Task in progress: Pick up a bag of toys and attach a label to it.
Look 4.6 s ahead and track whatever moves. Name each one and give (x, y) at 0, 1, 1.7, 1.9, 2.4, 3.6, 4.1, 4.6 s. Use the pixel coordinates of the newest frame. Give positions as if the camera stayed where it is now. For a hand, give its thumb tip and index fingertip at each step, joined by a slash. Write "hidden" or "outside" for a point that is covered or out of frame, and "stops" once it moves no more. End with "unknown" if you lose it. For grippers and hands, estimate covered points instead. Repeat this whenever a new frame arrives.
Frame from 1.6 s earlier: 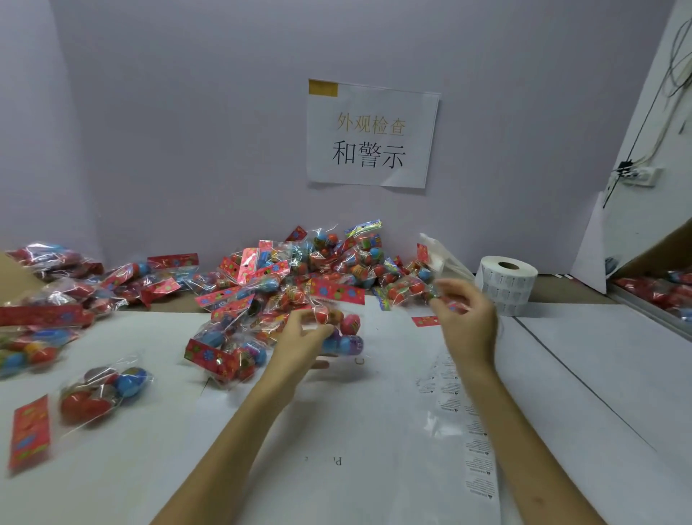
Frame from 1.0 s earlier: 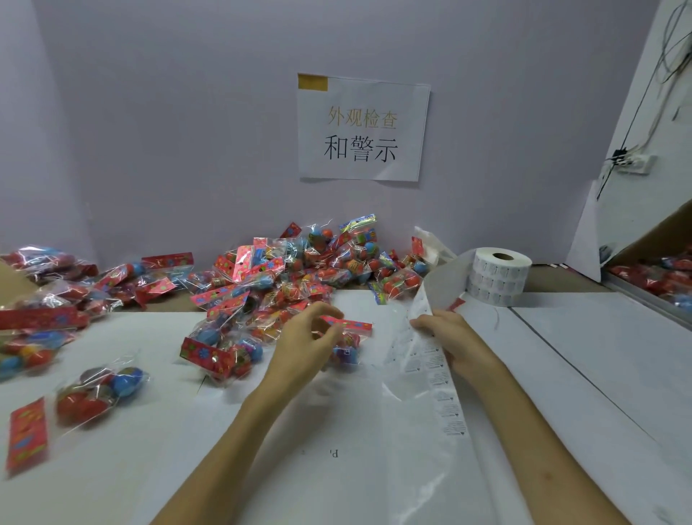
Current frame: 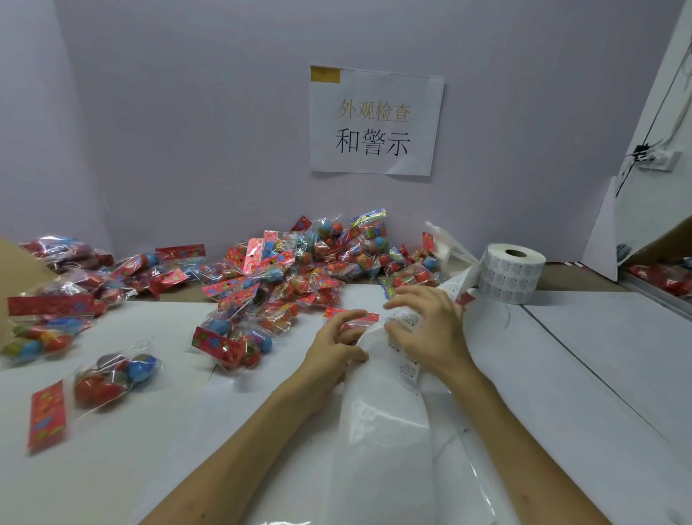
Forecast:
white label backing strip trailing from a roll: (388, 355) (384, 358) (381, 362) (380, 363) (383, 363) (396, 367) (451, 393) (451, 393)
small white printed label: hidden hidden hidden hidden (380, 329) (399, 327) (405, 317) (370, 315)
left hand: (362, 363)/(369, 318) (361, 361)/(373, 321) (359, 358)/(370, 319) (361, 355)/(374, 320) (362, 357)/(374, 320) (375, 366)/(382, 325) (400, 370)/(417, 367) (363, 314)/(375, 314)
right hand: (388, 322)/(385, 306) (387, 321)/(379, 319) (376, 334)/(380, 321) (377, 335)/(386, 325) (380, 334)/(388, 329) (405, 315)/(403, 320) (416, 307)/(415, 311) (371, 318)/(377, 304)

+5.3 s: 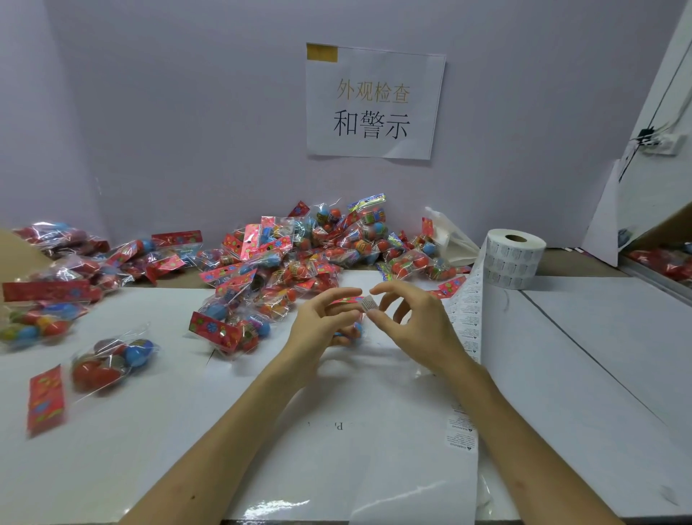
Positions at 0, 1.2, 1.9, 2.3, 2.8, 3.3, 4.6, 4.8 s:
clear bag of toy eggs with red header: (344, 322) (345, 311) (317, 287) (312, 281) (313, 282) (311, 284) (307, 280) (301, 280)
small white printed label: (368, 303) (381, 277) (372, 260) (348, 286) (344, 292) (343, 290) (340, 288) (333, 293)
left hand: (360, 314)/(361, 291) (337, 311)/(317, 292) (332, 297)/(325, 289) (331, 290)/(323, 286) (332, 288)/(324, 284) (331, 286)/(325, 283) (334, 287)/(318, 281) (327, 284)/(313, 275)
right hand: (366, 310)/(371, 294) (366, 320)/(376, 273) (371, 303)/(374, 264) (374, 309)/(353, 290) (368, 311)/(348, 294) (366, 311)/(347, 291) (360, 310)/(344, 292) (371, 308)/(364, 292)

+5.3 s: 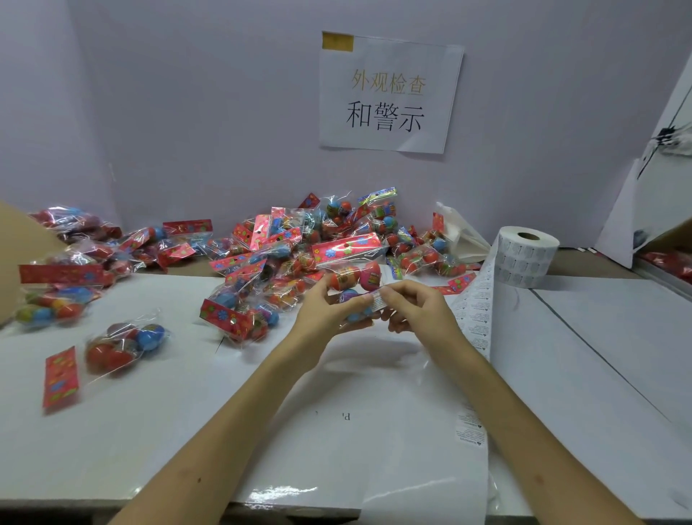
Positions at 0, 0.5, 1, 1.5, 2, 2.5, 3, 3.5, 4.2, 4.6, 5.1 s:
left hand: (375, 295)/(359, 277) (369, 291)/(358, 278) (377, 312)/(354, 279) (376, 310)/(357, 280) (379, 294)/(357, 272) (371, 299)/(356, 272) (375, 302)/(361, 276) (369, 299)/(358, 271) (373, 306)/(358, 281) (377, 293)/(359, 271) (370, 295)/(353, 274)
right hand: (383, 291)/(378, 296) (381, 292)/(374, 297) (382, 290)/(377, 300) (376, 295)/(374, 298) (375, 292)/(375, 299) (379, 294)/(378, 306) (374, 301)/(384, 307) (380, 291)/(383, 305) (382, 293)/(379, 299) (379, 290)/(379, 293) (380, 296)/(385, 279)

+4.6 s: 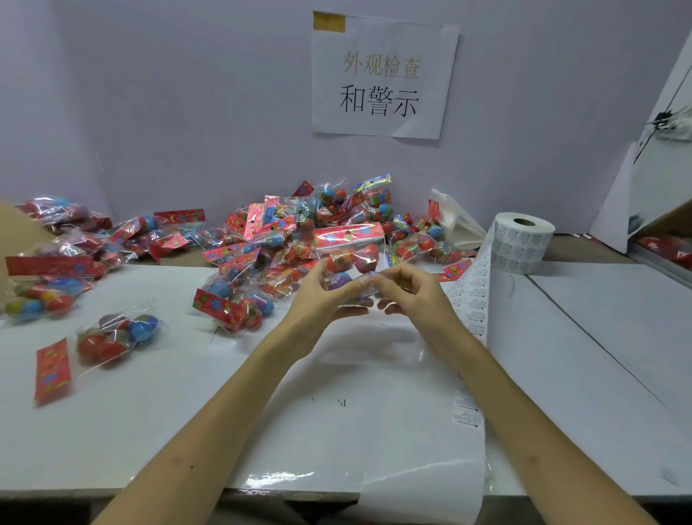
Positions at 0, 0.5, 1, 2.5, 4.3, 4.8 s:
clear bag of toy eggs with red header: (350, 263) (347, 266) (350, 267) (385, 281) hidden hidden
left hand: (372, 280)/(353, 259) (365, 283)/(348, 262) (364, 286)/(352, 265) (350, 292)/(343, 268) (340, 280)/(348, 277) (332, 285)/(342, 283)
right hand: (374, 277)/(374, 280) (375, 283)/(380, 266) (370, 285)/(375, 268) (410, 291)/(408, 283) (494, 220)/(490, 209) (419, 264)/(411, 235)

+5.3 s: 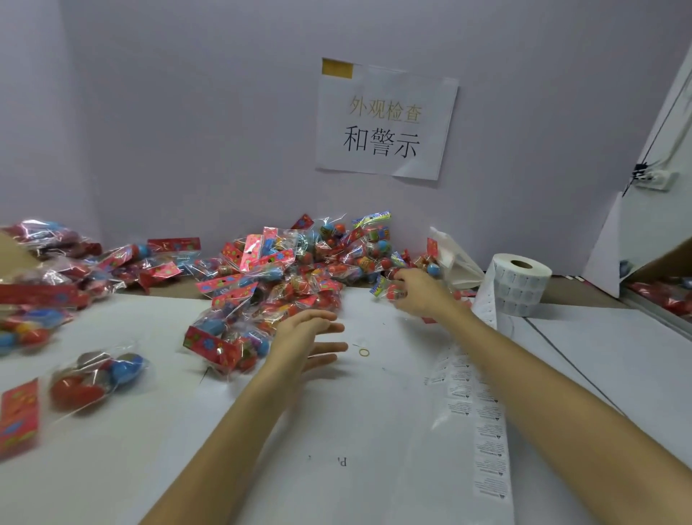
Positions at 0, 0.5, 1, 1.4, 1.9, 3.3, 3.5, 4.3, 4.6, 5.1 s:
clear bag of toy eggs with shiny multicolored header: (394, 288) (393, 291) (358, 313) (353, 315) (355, 324) (366, 349) (367, 347) (376, 343) (368, 338) (353, 352)
left hand: (322, 326)/(336, 322) (323, 319)/(331, 311) (353, 299)/(354, 306) (352, 322)/(345, 316) (359, 330)/(351, 318) (365, 317)/(367, 317) (363, 313)/(363, 315) (383, 338)/(377, 332) (366, 336)/(356, 327) (347, 334)/(318, 292)
right hand: (399, 297)/(398, 288) (401, 293)/(392, 289) (375, 323)/(357, 313) (356, 332)/(360, 314) (355, 354)/(355, 321) (367, 320)/(370, 334) (368, 321)/(371, 333) (377, 317)/(380, 322) (385, 312)/(389, 310) (462, 316)/(504, 301)

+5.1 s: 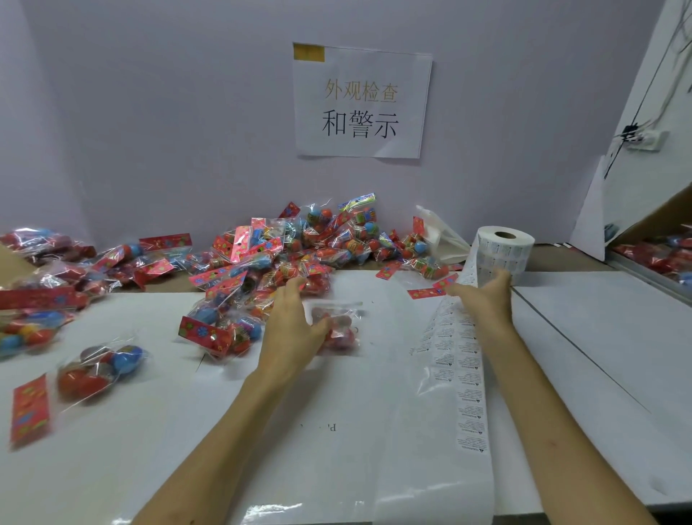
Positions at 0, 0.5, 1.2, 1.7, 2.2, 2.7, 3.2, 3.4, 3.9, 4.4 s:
clear bag of toy eggs with shiny multicolored header: (336, 328) (324, 318) stops
white label backing strip trailing from a roll: (454, 363) (412, 339) (384, 339) (372, 348) (374, 351) (376, 353) (375, 352) (378, 352) (399, 365) (448, 375)
small white printed label: hidden hidden hidden hidden hidden hidden (380, 315) (379, 313) (397, 285) (417, 293)
left hand: (335, 314)/(305, 276) (367, 318)/(360, 302) (364, 349)/(368, 306) (364, 335)/(363, 302) (363, 339)/(370, 303) (361, 349)/(376, 305) (357, 352)/(374, 305) (358, 351)/(374, 305) (382, 360)/(396, 322) (400, 367)/(420, 355)
right hand: (445, 288)/(486, 271) (408, 291)/(398, 300) (402, 293)/(400, 288) (366, 314)/(371, 301) (367, 316)/(374, 308) (372, 312)/(376, 311) (377, 320)/(383, 311) (379, 314)/(383, 313) (399, 281)/(397, 286) (421, 289)/(413, 289)

